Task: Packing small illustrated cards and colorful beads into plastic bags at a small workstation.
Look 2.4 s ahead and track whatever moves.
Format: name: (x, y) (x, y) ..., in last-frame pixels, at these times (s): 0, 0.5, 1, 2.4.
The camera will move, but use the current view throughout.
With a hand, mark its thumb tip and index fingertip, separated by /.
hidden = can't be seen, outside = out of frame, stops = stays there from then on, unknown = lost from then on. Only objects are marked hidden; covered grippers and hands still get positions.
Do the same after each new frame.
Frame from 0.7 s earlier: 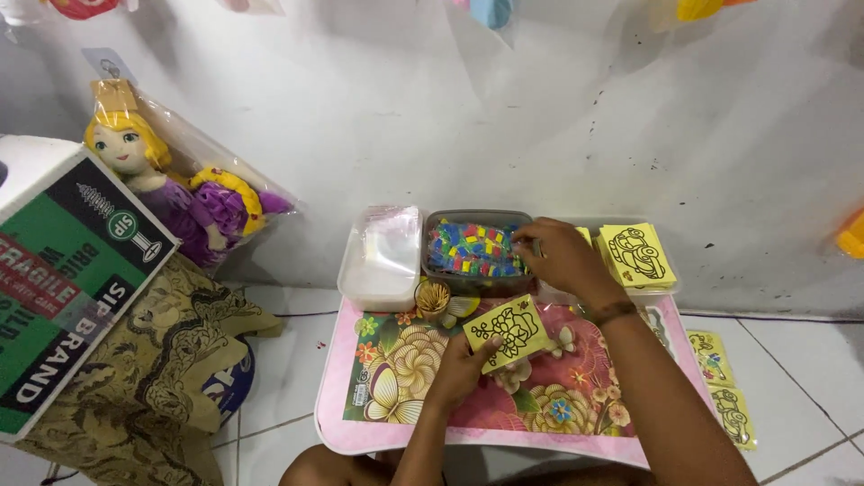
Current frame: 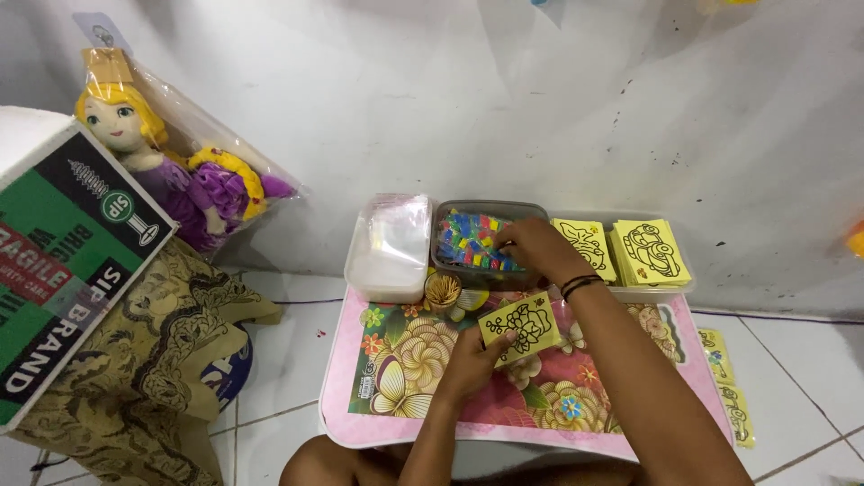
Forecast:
yellow flower card in clear plastic bag: (520, 328) (520, 330) (519, 329) (530, 347)
small packet of colorful beads: hidden (590, 253) (615, 318) (553, 334)
right hand: (507, 253)/(498, 249) (596, 249)/(602, 226) (605, 318)/(617, 311) (572, 344)/(589, 323)

